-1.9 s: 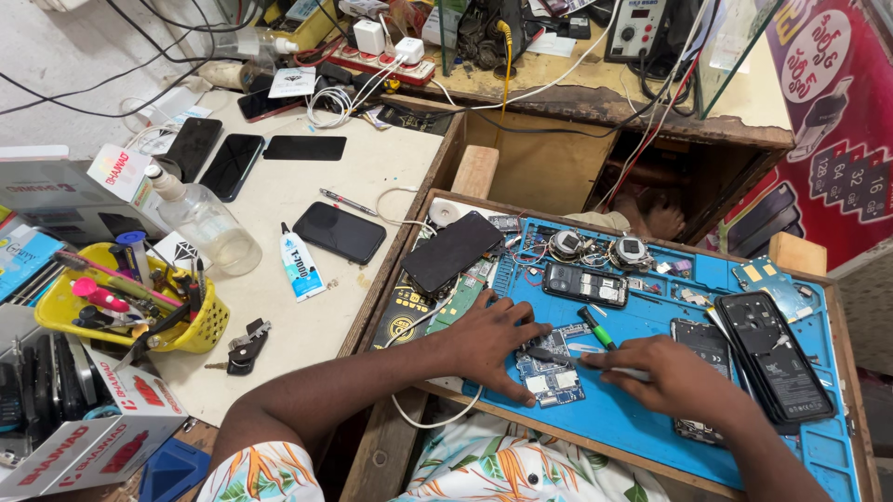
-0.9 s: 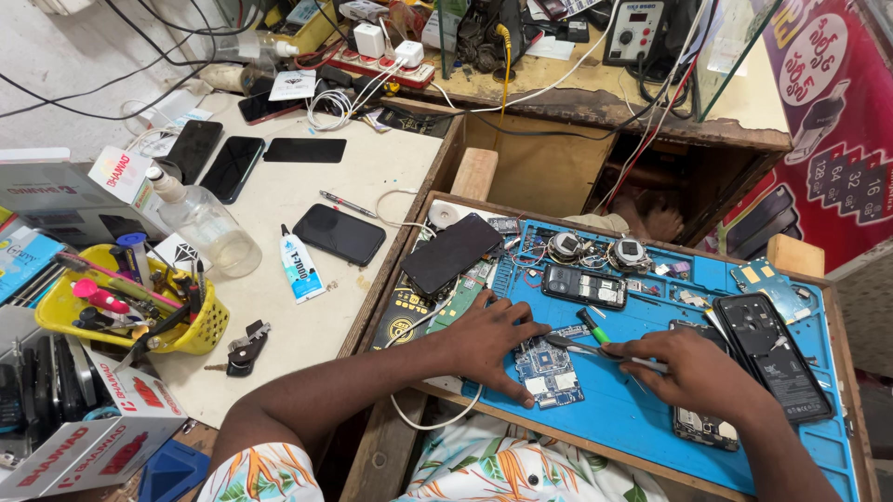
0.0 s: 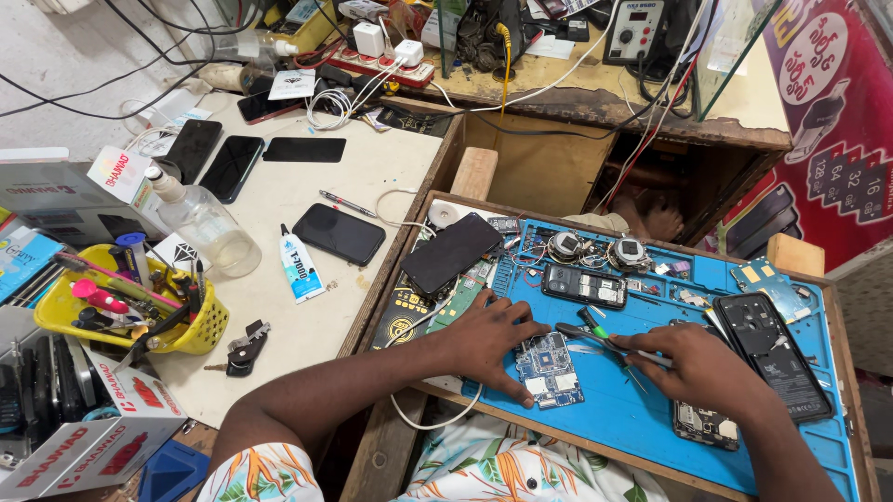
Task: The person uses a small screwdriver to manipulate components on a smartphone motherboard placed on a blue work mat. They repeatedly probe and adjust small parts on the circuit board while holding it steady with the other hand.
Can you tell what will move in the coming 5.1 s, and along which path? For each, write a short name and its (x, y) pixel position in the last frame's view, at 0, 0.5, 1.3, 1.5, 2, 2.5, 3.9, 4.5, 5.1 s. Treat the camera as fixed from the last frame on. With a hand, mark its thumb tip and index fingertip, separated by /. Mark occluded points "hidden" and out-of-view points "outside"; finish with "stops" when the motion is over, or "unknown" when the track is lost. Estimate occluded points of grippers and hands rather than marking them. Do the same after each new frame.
small grey cleaning brush: (611, 343) (605, 345) (593, 370) (580, 365) (568, 371) (565, 375) (582, 361) (569, 385) (591, 372)
right hand: (629, 365)/(611, 339) (629, 368)/(606, 338) (615, 388)/(591, 362) (601, 385)/(578, 360) (592, 391)/(563, 368) (591, 395)/(562, 370) (607, 379)/(576, 353) (591, 403)/(564, 380) (611, 389)/(584, 364)

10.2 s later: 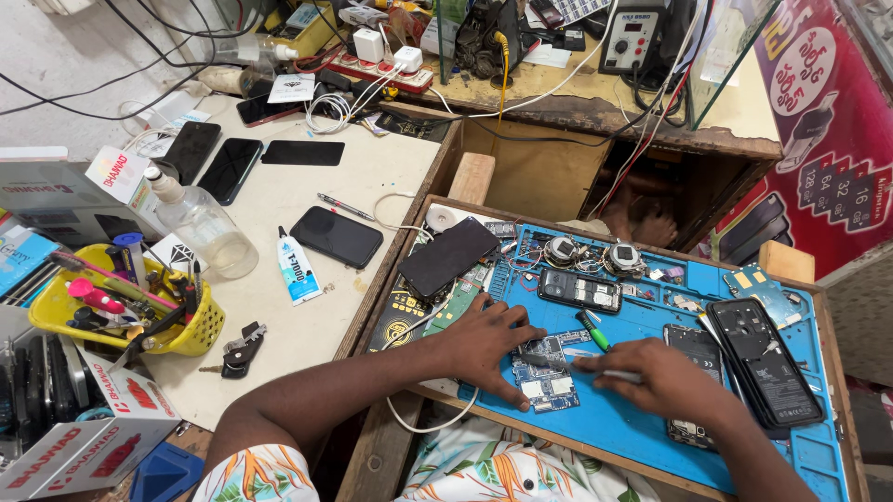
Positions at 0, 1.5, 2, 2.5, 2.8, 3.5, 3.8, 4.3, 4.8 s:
small grey cleaning brush: (578, 368) (578, 366) (565, 372) (568, 389) (577, 366) (578, 390) (572, 369) (573, 388) (585, 374)
right hand: (598, 388)/(570, 364) (599, 386)/(568, 359) (589, 390)/(560, 368) (590, 402)/(560, 380) (604, 386)/(573, 359) (598, 405)/(570, 381) (599, 388)/(569, 365) (595, 405)/(566, 380) (609, 396)/(575, 370)

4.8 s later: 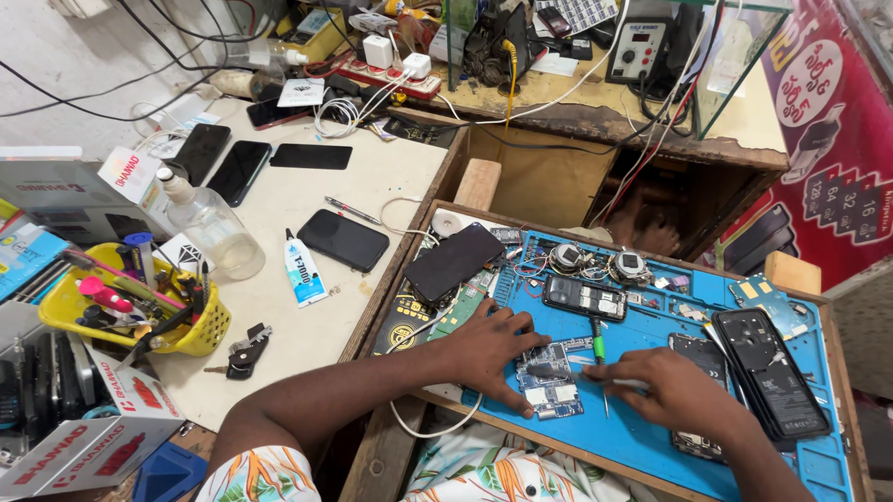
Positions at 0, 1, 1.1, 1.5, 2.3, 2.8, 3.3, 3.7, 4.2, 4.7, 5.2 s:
small grey cleaning brush: (586, 376) (571, 362) (568, 366) (575, 360) (591, 359) (585, 359) (585, 357) (580, 361) (572, 360) (581, 358) (572, 357)
blue smartphone motherboard: (548, 382) (547, 382) (548, 382) (546, 381) (543, 378) (533, 369) stops
green-handled screwdriver: (600, 354) (600, 354) (600, 354) (600, 354) (600, 354) (600, 354) (582, 350) (571, 351) stops
left hand: (522, 422)/(540, 342) (520, 420)/(539, 341) (520, 422)/(539, 342) (519, 419)/(537, 341) (517, 419)/(532, 341) (526, 417)/(534, 313) (522, 418)/(525, 319) stops
right hand: (609, 399)/(576, 372) (605, 388)/(567, 358) (602, 391)/(561, 356) (610, 390)/(568, 353) (620, 383)/(590, 350) (611, 386)/(583, 353) (610, 378)/(580, 350) (605, 385)/(573, 354) (609, 387)/(568, 355) (613, 383)/(576, 350) (604, 382)/(572, 356)

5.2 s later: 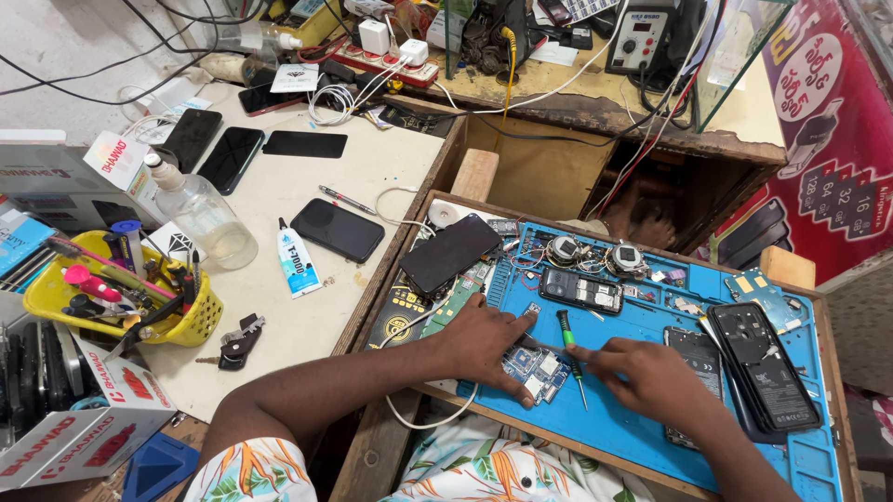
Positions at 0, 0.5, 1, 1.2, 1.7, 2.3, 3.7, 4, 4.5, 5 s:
small grey cleaning brush: (571, 354) (564, 356) (571, 356) (582, 341) (576, 327) (573, 334) (570, 357) (566, 354) (571, 348) (569, 369)
blue smartphone motherboard: (533, 364) (533, 364) (533, 364) (534, 351) (536, 323) (540, 353) stops
green-handled screwdriver: (569, 344) (583, 344) (595, 317) (595, 317) (595, 317) (595, 317) (595, 317) (595, 317) (595, 317) (584, 331)
left hand: (522, 414)/(526, 317) (524, 411)/(526, 316) (524, 410)/(525, 316) (527, 394)/(530, 303) (531, 368)/(535, 276) (528, 369)/(540, 298) (529, 373)/(538, 296) (528, 373)/(536, 299) (523, 390)/(538, 300) (519, 394)/(535, 300)
right hand: (603, 379)/(571, 353) (604, 381)/(566, 351) (609, 382)/(567, 348) (615, 361)/(584, 333) (614, 347)/(580, 323) (612, 361)/(573, 327) (602, 376)/(566, 351) (601, 377)/(563, 350) (612, 372)/(573, 341) (602, 385)/(565, 360)

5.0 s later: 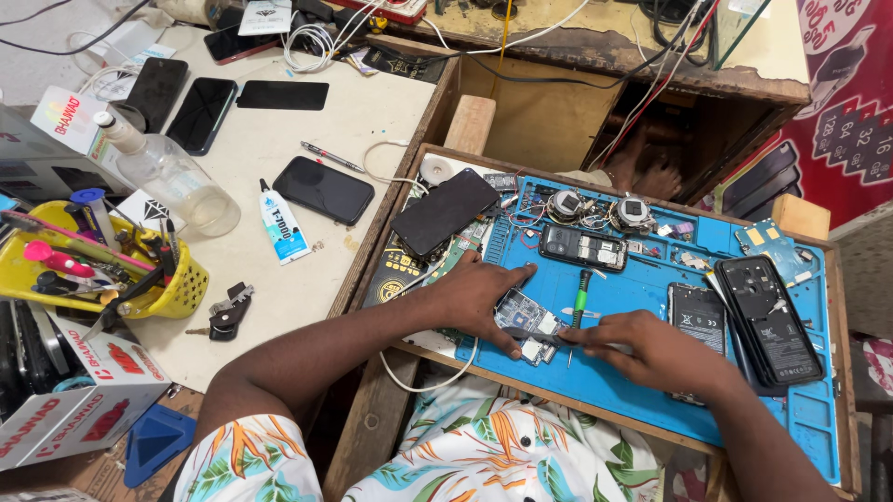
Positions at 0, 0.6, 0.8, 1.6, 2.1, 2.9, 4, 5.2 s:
small grey cleaning brush: (562, 339) (566, 344) (578, 344) (589, 334) (576, 300) (577, 292) stops
right hand: (596, 355)/(558, 330) (598, 356)/(563, 334) (604, 356)/(573, 338) (616, 348)/(583, 326) (591, 320)/(571, 293) (609, 320)/(587, 288) (596, 319)/(576, 287) (598, 316)/(580, 284)

